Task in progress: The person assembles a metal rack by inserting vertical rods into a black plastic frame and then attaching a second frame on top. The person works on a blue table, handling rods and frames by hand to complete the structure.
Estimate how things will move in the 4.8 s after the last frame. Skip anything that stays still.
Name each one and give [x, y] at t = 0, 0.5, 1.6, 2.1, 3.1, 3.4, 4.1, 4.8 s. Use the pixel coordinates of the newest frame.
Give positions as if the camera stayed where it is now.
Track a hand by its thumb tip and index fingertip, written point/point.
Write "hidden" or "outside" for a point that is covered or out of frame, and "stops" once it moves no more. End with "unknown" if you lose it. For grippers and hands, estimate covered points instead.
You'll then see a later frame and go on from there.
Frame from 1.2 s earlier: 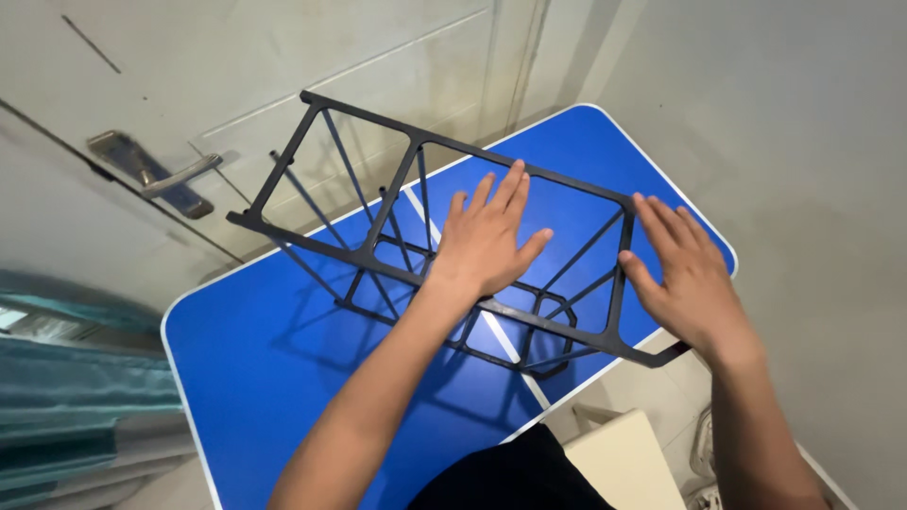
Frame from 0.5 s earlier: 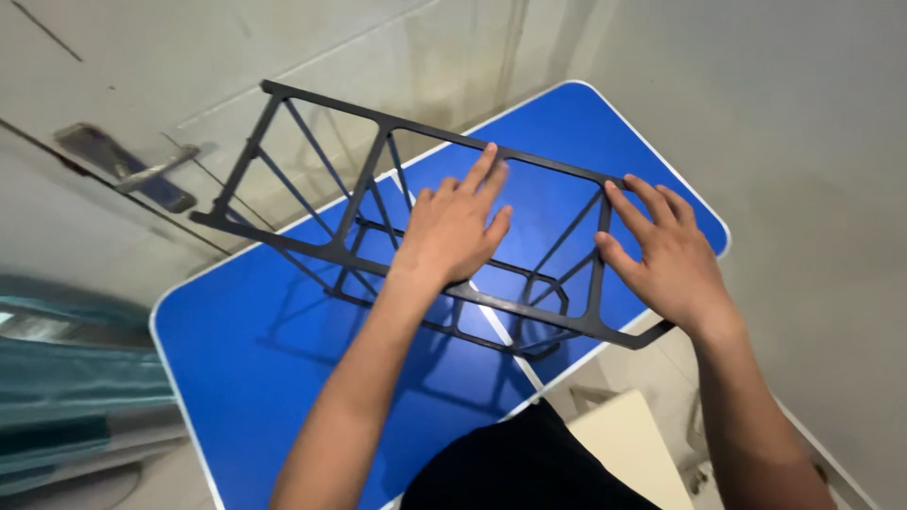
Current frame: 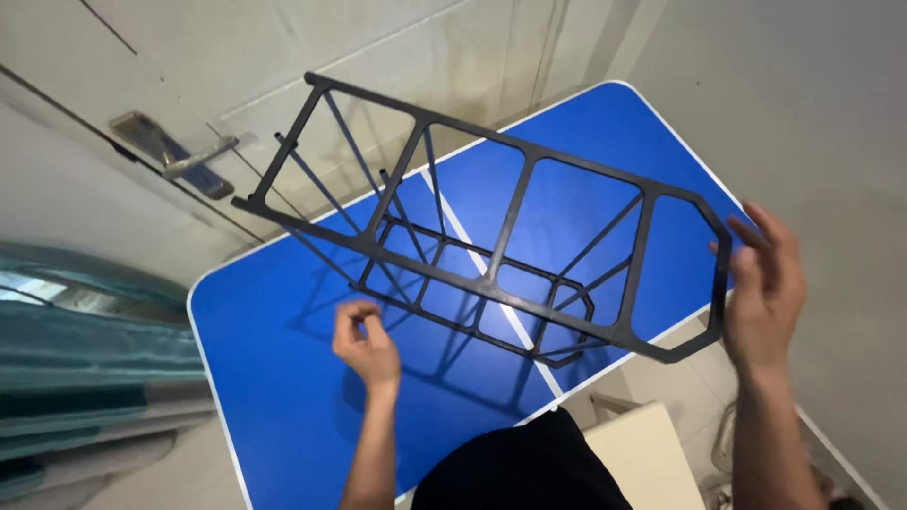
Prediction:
black plastic rack with metal rods: [475, 248] [475, 250] [527, 220] [525, 250] [480, 280] [483, 279] [486, 284] [488, 285]
left hand: [369, 309]/[372, 304] [388, 274]/[381, 264] [362, 276]/[357, 256] [395, 354]/[386, 340] [386, 352]/[386, 343] [387, 349]/[394, 341] [389, 353]/[398, 344] [393, 354]/[403, 355]
right hand: [739, 242]/[749, 210] [564, 365]/[562, 335] [694, 217]/[686, 203] [585, 191]/[561, 180] [474, 276]/[459, 255] [444, 360]/[428, 337] [454, 336]/[439, 332] [459, 341]/[438, 338]

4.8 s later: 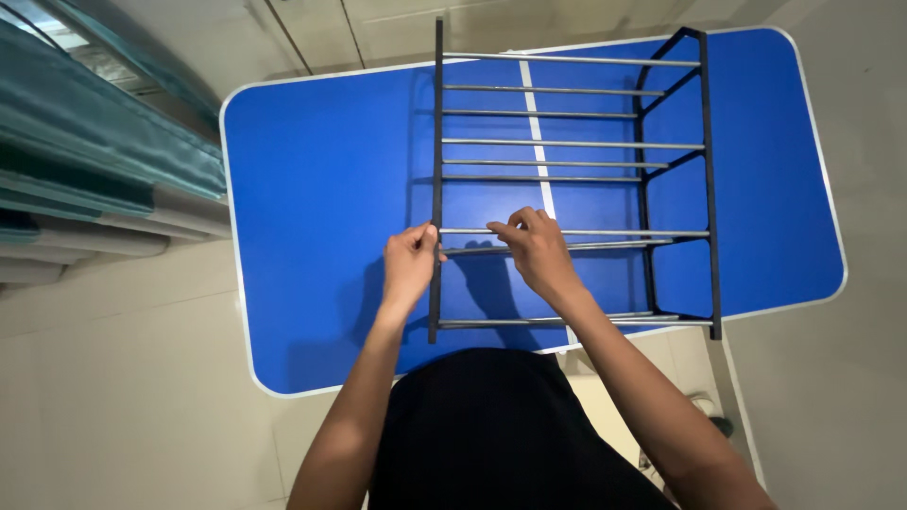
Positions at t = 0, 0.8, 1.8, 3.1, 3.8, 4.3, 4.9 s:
left hand: [434, 226]/[442, 231] [435, 229]/[434, 244] [431, 241]/[432, 231] [425, 247]/[433, 236] [425, 245]/[434, 249] [430, 265]/[436, 247] [438, 267]/[440, 256]
right hand: [509, 239]/[489, 228] [506, 243]/[482, 231] [506, 255]/[492, 250] [507, 246]/[497, 247] [506, 247]/[494, 243] [482, 286]/[467, 258] [479, 261]/[469, 251]

